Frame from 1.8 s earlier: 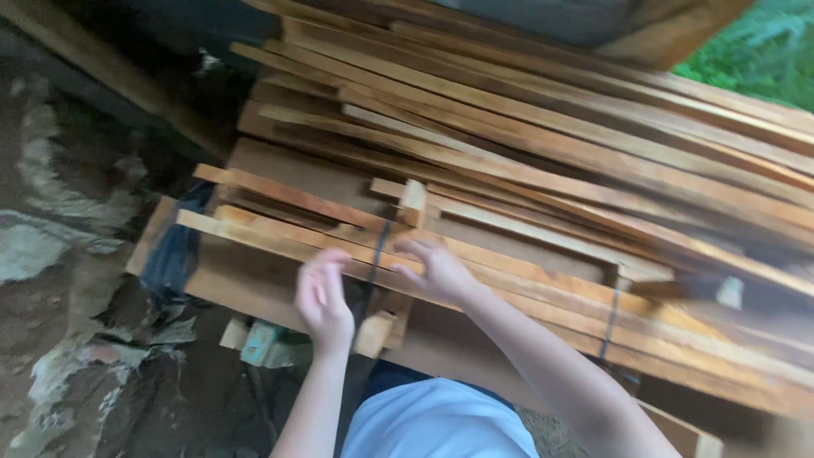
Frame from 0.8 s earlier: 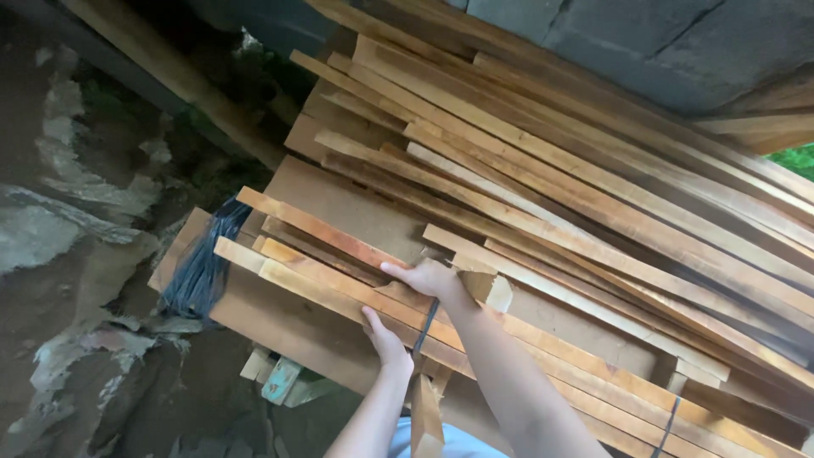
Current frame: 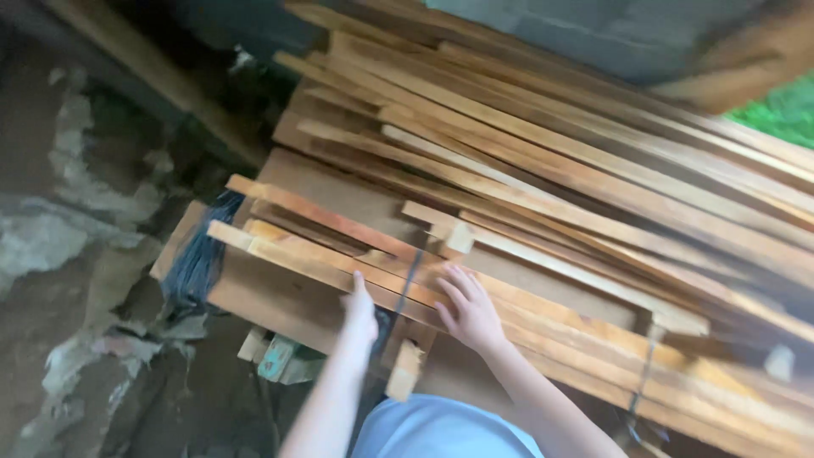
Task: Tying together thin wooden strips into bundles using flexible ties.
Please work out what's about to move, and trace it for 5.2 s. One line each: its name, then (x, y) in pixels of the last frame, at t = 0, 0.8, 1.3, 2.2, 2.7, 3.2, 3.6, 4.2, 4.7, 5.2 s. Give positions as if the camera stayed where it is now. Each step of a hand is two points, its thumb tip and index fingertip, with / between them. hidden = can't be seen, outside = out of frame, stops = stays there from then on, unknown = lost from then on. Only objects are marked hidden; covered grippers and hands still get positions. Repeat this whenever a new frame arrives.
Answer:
tied bundle of wooden strips: (515, 328) (531, 341) (544, 348) (573, 381) (551, 394) (546, 398) (544, 398) (554, 395) (557, 408) (563, 399)
left hand: (361, 264)/(348, 290) (557, 333)/(542, 296) (557, 335)/(537, 305) (541, 381)/(514, 324) (499, 397)/(497, 338) (486, 390)/(500, 349) (551, 366)/(521, 359) (540, 341)/(519, 345) (548, 348)/(528, 356) (541, 370)/(528, 348)
right hand: (437, 304)/(438, 278) (585, 332)/(596, 331) (585, 327)/(592, 336) (593, 400)/(618, 371) (579, 428)/(610, 386) (575, 435)/(602, 396) (594, 392)/(603, 392) (601, 367)/(602, 392) (597, 375)/(600, 371) (607, 384)/(603, 388)

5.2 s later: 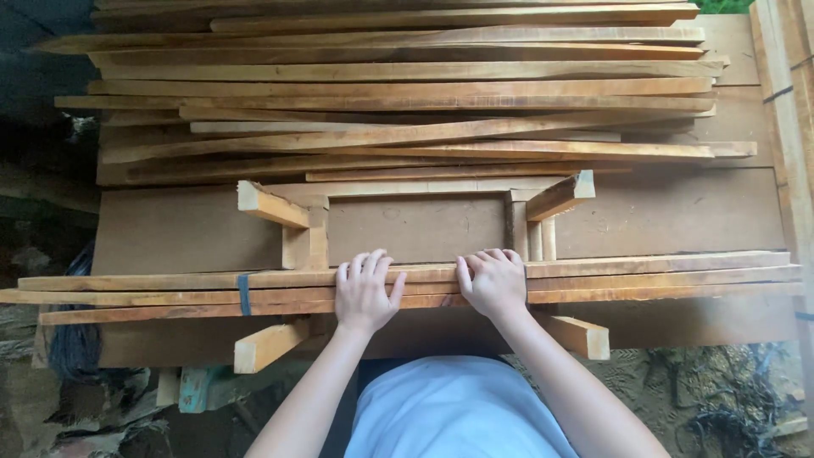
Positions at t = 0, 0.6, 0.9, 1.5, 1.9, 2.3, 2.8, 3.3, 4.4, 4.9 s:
tied bundle of wooden strips: (401, 289) (368, 303) (367, 310) (327, 297) (349, 291) (388, 288) (388, 275) (401, 271) (410, 266) (407, 273)
left hand: (403, 274)/(390, 261) (372, 275)/(370, 265) (283, 253)/(281, 247) (260, 260)/(263, 267) (333, 300)/(339, 311) (352, 275)/(369, 294) (348, 282)/(373, 277) (414, 289)/(423, 308) (474, 254)/(443, 234) (405, 270)/(393, 249)
right hand: (460, 260)/(465, 265) (384, 260)/(386, 256) (289, 279)/(303, 277) (275, 255)/(292, 270) (411, 246)/(427, 255) (395, 264)/(419, 267) (380, 251)/(402, 242) (467, 321)/(457, 321) (517, 268)/(497, 276) (452, 267)/(447, 264)

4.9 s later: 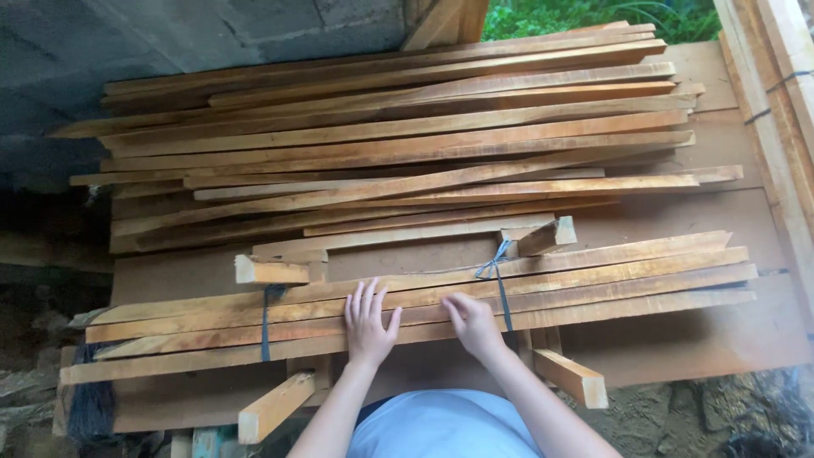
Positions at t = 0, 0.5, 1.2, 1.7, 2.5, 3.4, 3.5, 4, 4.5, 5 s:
tied bundle of wooden strips: (401, 314) (396, 310) (395, 304) (391, 307) (391, 306) (390, 307) (391, 306) stops
left hand: (400, 309)/(387, 290) (399, 313)/(388, 295) (306, 298)/(333, 326) (304, 297)/(331, 326) (299, 300)/(327, 330) (311, 308)/(343, 324) (312, 310)/(345, 324) (314, 299)/(341, 313) (307, 307)/(332, 321) (291, 322)/(314, 327)
right hand: (444, 305)/(439, 302) (427, 260)/(422, 253) (399, 286)/(427, 277) (397, 285)/(428, 276) (429, 344)/(417, 287) (428, 280)/(452, 267) (429, 281)/(451, 268) (433, 273)/(454, 263) stops

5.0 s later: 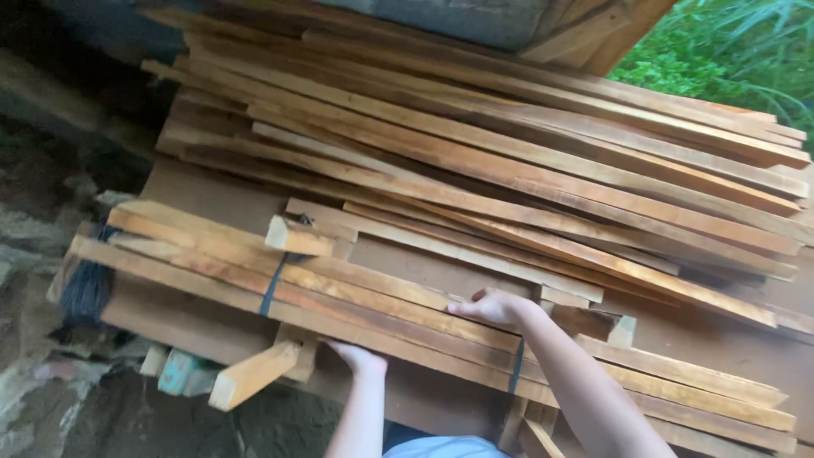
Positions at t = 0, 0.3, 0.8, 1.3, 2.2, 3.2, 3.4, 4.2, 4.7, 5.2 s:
tied bundle of wooden strips: (401, 324) (396, 331) (420, 380) outside outside outside outside outside outside outside
left hand: (299, 314)/(317, 321) (297, 312)/(319, 308) (317, 411)/(343, 367) outside (778, 408)/(755, 407) outside outside outside outside outside
right hand: (451, 309)/(475, 308) (443, 315)/(470, 315) (476, 361)/(509, 359) outside outside outside outside outside outside outside

